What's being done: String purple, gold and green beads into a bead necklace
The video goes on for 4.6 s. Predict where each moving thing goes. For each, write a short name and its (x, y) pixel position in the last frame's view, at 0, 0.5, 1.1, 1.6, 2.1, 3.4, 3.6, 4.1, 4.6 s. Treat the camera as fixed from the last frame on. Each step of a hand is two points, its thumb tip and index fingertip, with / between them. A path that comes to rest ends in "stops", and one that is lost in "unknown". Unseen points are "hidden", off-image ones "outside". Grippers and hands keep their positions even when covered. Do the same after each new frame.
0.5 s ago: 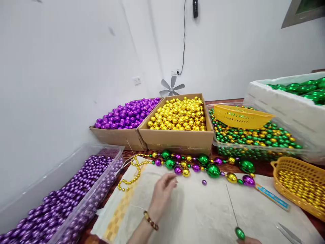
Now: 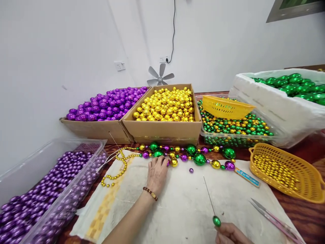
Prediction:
long beading needle: hidden (202, 199) (210, 204) (203, 205) (196, 205) (198, 209) (196, 209) (196, 209) hidden
small green bead: hidden (212, 222) (222, 232) (216, 234) (210, 235) (206, 227) (204, 230) (202, 225) hidden
large purple bead: (168, 162) (174, 170) (189, 174) (186, 172) (187, 173) (193, 185) (191, 182) (195, 188) (200, 194)
left hand: (167, 166)/(170, 158) (172, 171)/(175, 167) (192, 180)/(188, 167) (185, 174)/(183, 163) (185, 173)/(185, 163) (190, 187)/(189, 174) (188, 182)/(188, 172) (198, 194)/(193, 179) (201, 197)/(197, 185)

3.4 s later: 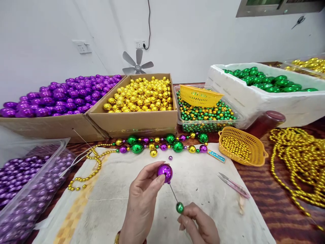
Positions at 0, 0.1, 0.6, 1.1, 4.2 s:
long beading needle: (174, 193) (172, 194) (172, 193) hidden (180, 186)
small green bead: (180, 207) (178, 210) (176, 207) hidden (194, 207)
large purple bead: (165, 173) (163, 171) (165, 176) (171, 180) (184, 193)
left hand: (162, 175)/(162, 163) (160, 171)/(161, 162) (166, 181)/(163, 167) (172, 183)/(169, 172) (160, 160)/(164, 157)
right hand: (185, 216)/(181, 225) (183, 217)/(181, 227) (181, 214)/(176, 220) unknown

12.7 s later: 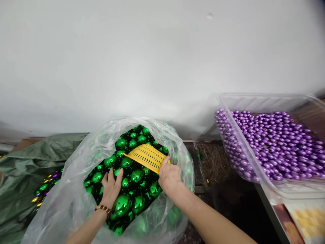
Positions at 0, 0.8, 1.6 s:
yellow plastic basket: (157, 175) (154, 165) (148, 170)
left hand: (120, 170)/(110, 169) (134, 147)/(131, 143) (132, 134)/(136, 136)
right hand: (166, 172)/(166, 157) (162, 176)/(163, 176) (163, 184)/(165, 184)

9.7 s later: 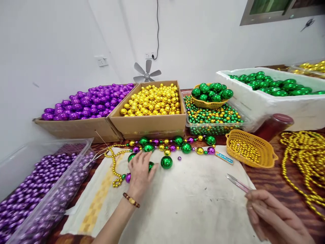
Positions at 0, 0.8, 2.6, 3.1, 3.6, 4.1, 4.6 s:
long beading needle: hidden (210, 169) (198, 211) (192, 191) (187, 174) (205, 176) (196, 182)
large green bead: (150, 167) (201, 196) (187, 181) (194, 196) (195, 196) (210, 195) (207, 203)
left hand: (155, 163)/(151, 152) (203, 201)/(198, 183) (182, 180)/(182, 167) (194, 203)/(187, 179) (194, 198)/(189, 180) (185, 163)/(188, 158) (185, 159)/(188, 158)

